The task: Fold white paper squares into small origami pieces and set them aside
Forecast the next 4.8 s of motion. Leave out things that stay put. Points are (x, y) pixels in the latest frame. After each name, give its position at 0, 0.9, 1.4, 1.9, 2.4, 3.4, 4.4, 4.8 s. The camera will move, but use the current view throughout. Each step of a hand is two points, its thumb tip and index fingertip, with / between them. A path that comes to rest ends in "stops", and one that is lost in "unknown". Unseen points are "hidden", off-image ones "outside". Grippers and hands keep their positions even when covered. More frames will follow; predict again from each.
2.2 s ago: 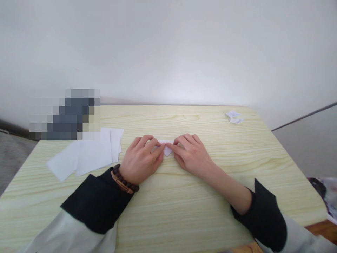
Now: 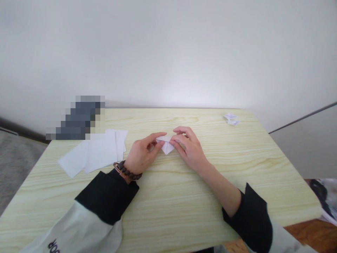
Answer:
folded white origami paper: (166, 144) (167, 143) (167, 149) (168, 151) (167, 151) (168, 146) stops
left hand: (163, 142)/(165, 136) (168, 145)/(164, 138) (165, 147)/(167, 146) (163, 152)/(166, 145) (166, 148)/(166, 146) (163, 146)/(166, 145) (161, 145)/(164, 142) (163, 147)/(165, 145)
right hand: (172, 142)/(170, 143) (170, 146)/(172, 142) (171, 148)/(169, 149) (176, 148)/(168, 147) (173, 148)/(168, 148) (174, 147)/(171, 147) (175, 143)/(169, 141) (177, 144)/(170, 142)

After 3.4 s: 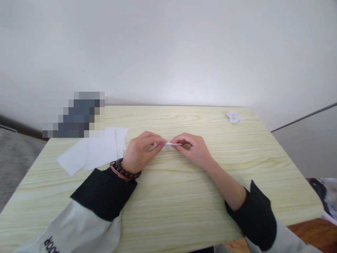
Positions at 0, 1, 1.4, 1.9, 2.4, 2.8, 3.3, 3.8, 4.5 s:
right hand: (174, 145)/(172, 145) (176, 142)/(170, 139) (178, 142)/(170, 140) (177, 142)/(171, 141) (179, 145)/(167, 148) (188, 146)/(175, 150) (187, 146)/(175, 147) (183, 146)/(178, 142) (174, 140)/(170, 141)

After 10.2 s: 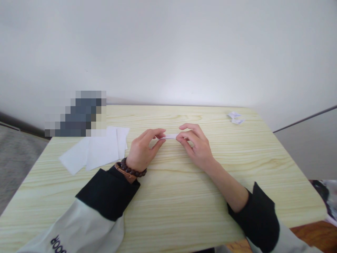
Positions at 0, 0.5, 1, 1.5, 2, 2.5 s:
folded white origami paper: (170, 137) (171, 136) (169, 139) (169, 142) (164, 153) (165, 149)
left hand: (164, 139)/(166, 133) (166, 140)/(168, 139) (168, 142)/(169, 137) (171, 145)/(171, 143) (171, 146)/(172, 149) (171, 145)/(171, 148)
right hand: (180, 139)/(177, 140) (180, 138)/(177, 138) (180, 141)/(176, 139) (177, 141)/(177, 138) (177, 148)/(172, 147) (178, 144)/(176, 146)

